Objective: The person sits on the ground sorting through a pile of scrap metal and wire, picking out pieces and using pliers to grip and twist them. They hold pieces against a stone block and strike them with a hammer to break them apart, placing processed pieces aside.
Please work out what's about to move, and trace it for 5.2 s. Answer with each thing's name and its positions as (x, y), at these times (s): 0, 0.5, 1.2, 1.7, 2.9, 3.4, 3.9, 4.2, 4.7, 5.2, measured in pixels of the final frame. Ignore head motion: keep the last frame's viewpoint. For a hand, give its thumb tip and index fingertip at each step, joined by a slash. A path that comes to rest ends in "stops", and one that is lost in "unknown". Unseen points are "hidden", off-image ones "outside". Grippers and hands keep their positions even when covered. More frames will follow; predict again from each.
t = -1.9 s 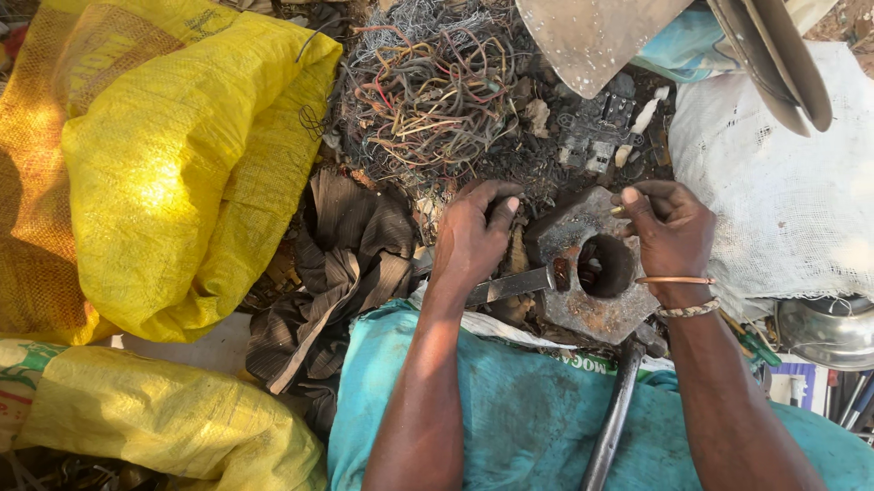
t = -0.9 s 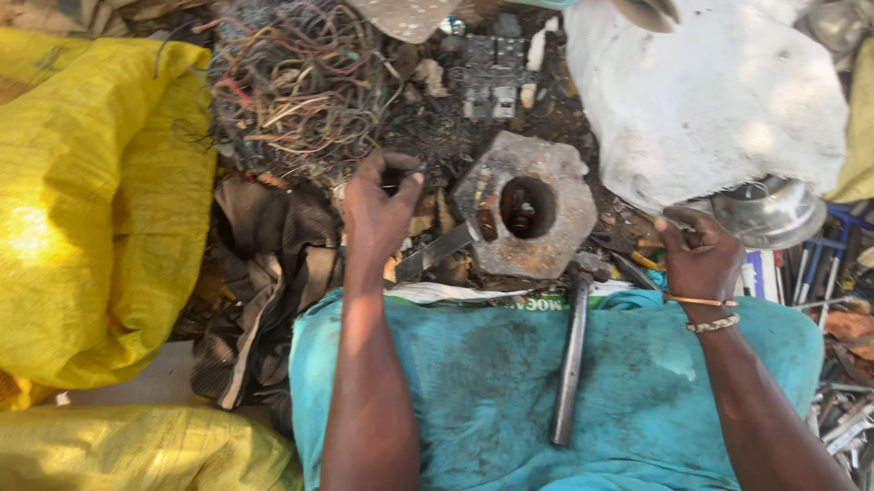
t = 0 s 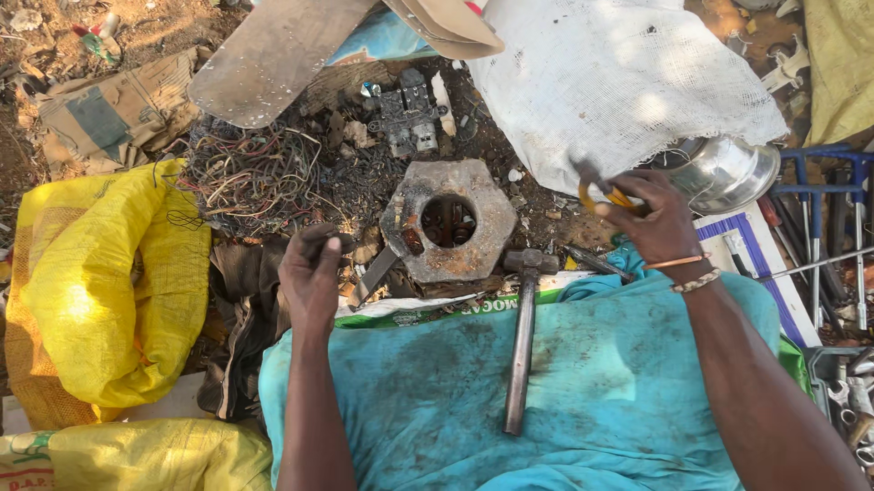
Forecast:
yellow-handled pliers: (602, 190) (555, 229) (563, 194) (554, 231) (544, 251) (552, 260) (547, 267) (542, 269) (540, 293) (530, 275)
small dark scrap metal part: (329, 245) (530, 249) (515, 229) (505, 215) (502, 227) (511, 244) (503, 243) (505, 244) (487, 290) (479, 257)
left hand: (336, 242)/(334, 228) (539, 259)/(540, 243) (657, 250)/(663, 223) (518, 216)/(507, 207) (503, 222)/(515, 241) (501, 240)/(511, 258) (518, 255)/(502, 222) (511, 243)/(494, 247) (487, 251)/(490, 292) (479, 266)/(479, 242)
right hand: (596, 208)/(604, 181) (541, 251)/(533, 233) (557, 232)/(542, 208) (543, 260)/(540, 210) (538, 269)/(538, 230) (548, 271)/(545, 231) (538, 280)/(533, 243) (533, 285)/(525, 250) (543, 299)/(529, 266) (529, 294)/(517, 255)

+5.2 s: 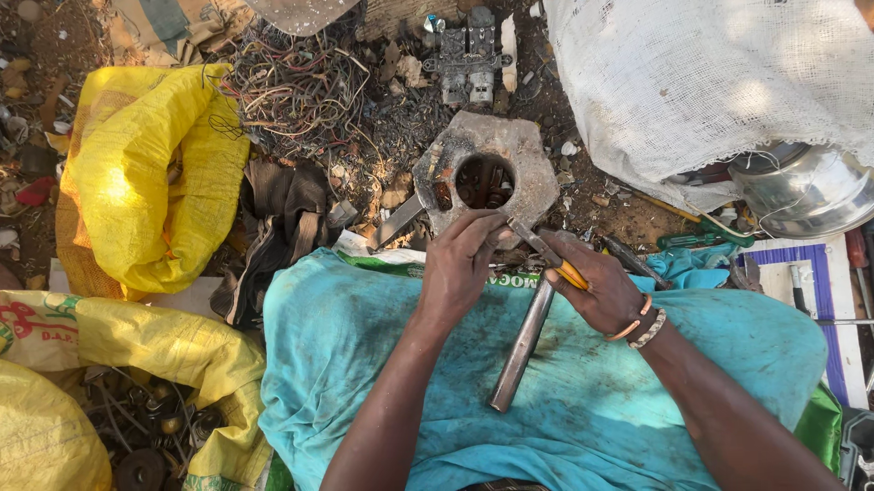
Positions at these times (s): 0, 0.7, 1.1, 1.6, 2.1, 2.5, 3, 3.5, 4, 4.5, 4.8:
yellow-handled pliers: (552, 256) (626, 210) (620, 228) stops
steel hammer: (530, 327) (530, 327) (530, 327) (559, 311) (549, 307) (467, 297) (463, 290) stops
small dark scrap metal part: (503, 225) (463, 231) (439, 225) (439, 230) (433, 231) (438, 233) (444, 234) (445, 233) stops
left hand: (500, 234)/(505, 209) (473, 251)/(474, 235) (444, 228)/(441, 215) (448, 239)/(441, 230) (444, 234)/(437, 225) (444, 233)/(441, 225) (449, 237)/(444, 229) (450, 234)/(445, 233) (455, 235)/(444, 238) (452, 234)/(445, 238) (448, 236)/(444, 237)
right hand: (547, 276)/(544, 232) (615, 233)/(639, 198) (548, 275)/(574, 272) (545, 261)/(549, 269) (545, 295)/(567, 247) (472, 293)/(495, 243) (474, 287)/(489, 239) (480, 288)/(492, 237) (475, 284)/(484, 235) (478, 286)/(496, 232) (475, 281)/(484, 232)

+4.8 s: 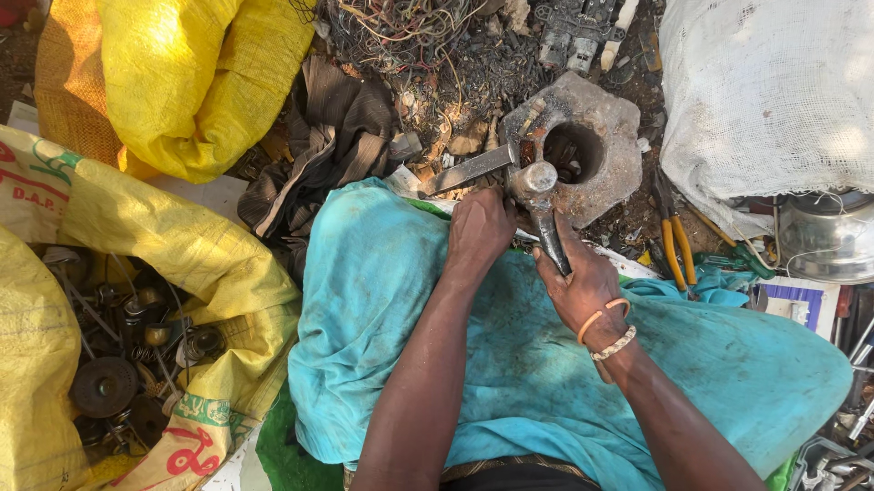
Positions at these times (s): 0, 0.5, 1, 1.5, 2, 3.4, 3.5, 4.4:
right hand: (536, 253)/(561, 206) (541, 249)/(570, 199) (540, 254)/(565, 206) (546, 252)/(577, 205) (535, 255)/(557, 207) (547, 258)/(579, 211) (546, 257)/(580, 210) (536, 253)/(560, 208)

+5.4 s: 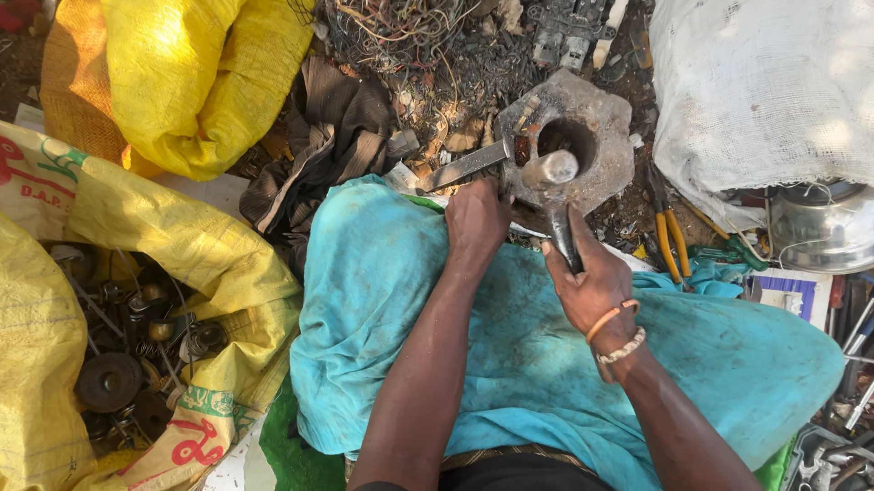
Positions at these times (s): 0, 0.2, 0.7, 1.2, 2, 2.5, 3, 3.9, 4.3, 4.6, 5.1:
yellow-handled pliers: (666, 226) (666, 226) hidden hidden (737, 183) (724, 187) (709, 177) (658, 195) (663, 194) (667, 194) (653, 205)
steel hammer: (567, 248) (556, 248) (563, 248) (593, 289) stops
small dark scrap metal part: (509, 202) (508, 202) (505, 201) (508, 199) (550, 202) (592, 202) (609, 219) (606, 164) stops
left hand: (510, 196)/(497, 197) (510, 196)/(496, 196) (509, 199)/(496, 196) (525, 205)/(512, 199) (581, 203)/(564, 196) (622, 205)/(600, 194) (627, 224)/(613, 210) (615, 169)/(606, 158) (617, 168)/(607, 161) (626, 167)/(602, 171) (630, 165)/(604, 193)
right hand: (545, 248)/(575, 204) (538, 249)/(557, 209) (541, 244)/(567, 207) (639, 218)/(653, 205) (667, 207)/(659, 201) (653, 211)/(633, 193) (625, 216)/(624, 192) (613, 214)/(617, 178) (616, 214)/(623, 172) (618, 216)/(628, 177) (606, 219)/(614, 202)

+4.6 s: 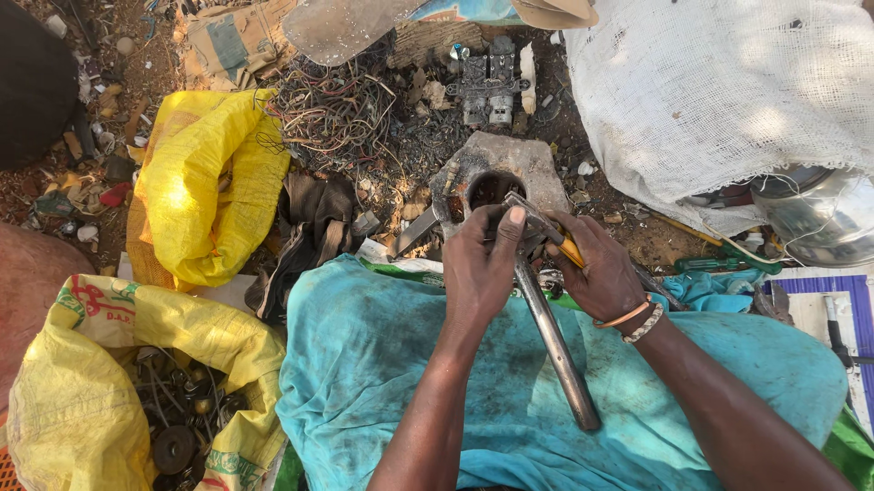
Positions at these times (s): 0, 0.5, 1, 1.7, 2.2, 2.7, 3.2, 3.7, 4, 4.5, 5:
yellow-handled pliers: (549, 230) (551, 240) (557, 244) (560, 246) (559, 253) (564, 254) (556, 259) (561, 247) (562, 244) (560, 246) (597, 213)
small dark scrap metal part: (507, 207) (514, 211) (519, 216) (515, 223) (515, 226) (524, 235) (512, 245) (522, 229) (513, 235) (518, 227) (462, 281)
left hand: (515, 211)/(512, 215) (514, 210)/(514, 236) (517, 218)/(518, 244) (529, 235)/(504, 221) (503, 214)/(513, 235) (522, 234)/(522, 262) (499, 222)/(506, 252) (508, 232)/(521, 236) (491, 237)/(506, 233) (508, 226)/(516, 232) (225, 351)/(229, 349)
right hand: (550, 251)/(553, 211) (546, 254)/(553, 235) (559, 259)/(560, 230) (555, 259)/(564, 231) (549, 261)/(555, 237) (558, 259)/(565, 231) (552, 265)/(554, 234) (548, 253)/(557, 232) (544, 251)/(555, 231) (547, 251)/(554, 230) (573, 223)/(576, 208)

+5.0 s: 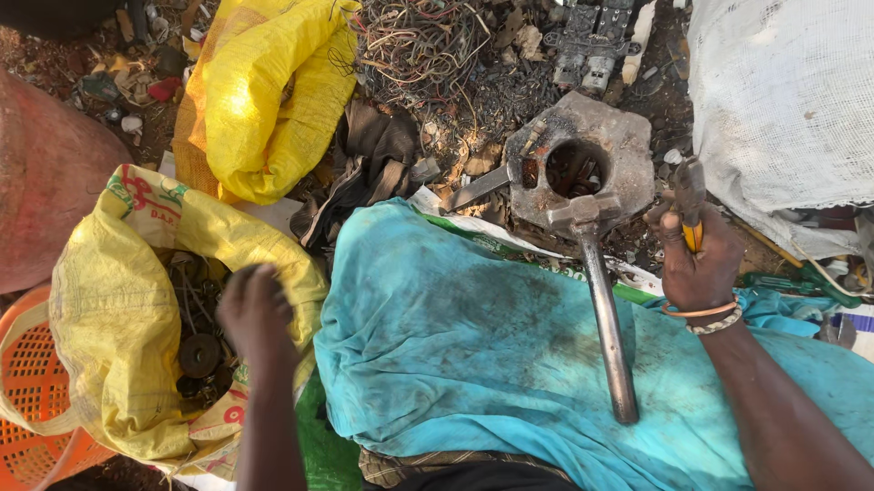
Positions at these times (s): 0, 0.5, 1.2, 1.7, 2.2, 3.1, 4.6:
yellow-handled pliers: (691, 207) (692, 208) (679, 199) (696, 204) (680, 202) (726, 191) (738, 200)
small dark scrap metal part: (535, 251) (460, 301) hidden hidden hidden hidden hidden
small burnt scrap piece: hidden hidden hidden hidden hidden (520, 69) (652, 228)
left hand: (270, 273)/(273, 271) (471, 322)/(480, 296) (561, 319)/(562, 284) (483, 339)/(516, 305) unknown
right hand: (663, 214)/(664, 198) (665, 214)/(671, 204) (658, 211)/(675, 203) (665, 201)/(663, 200) (661, 209)/(679, 205) (718, 185)/(691, 197) (677, 230)/(686, 211)

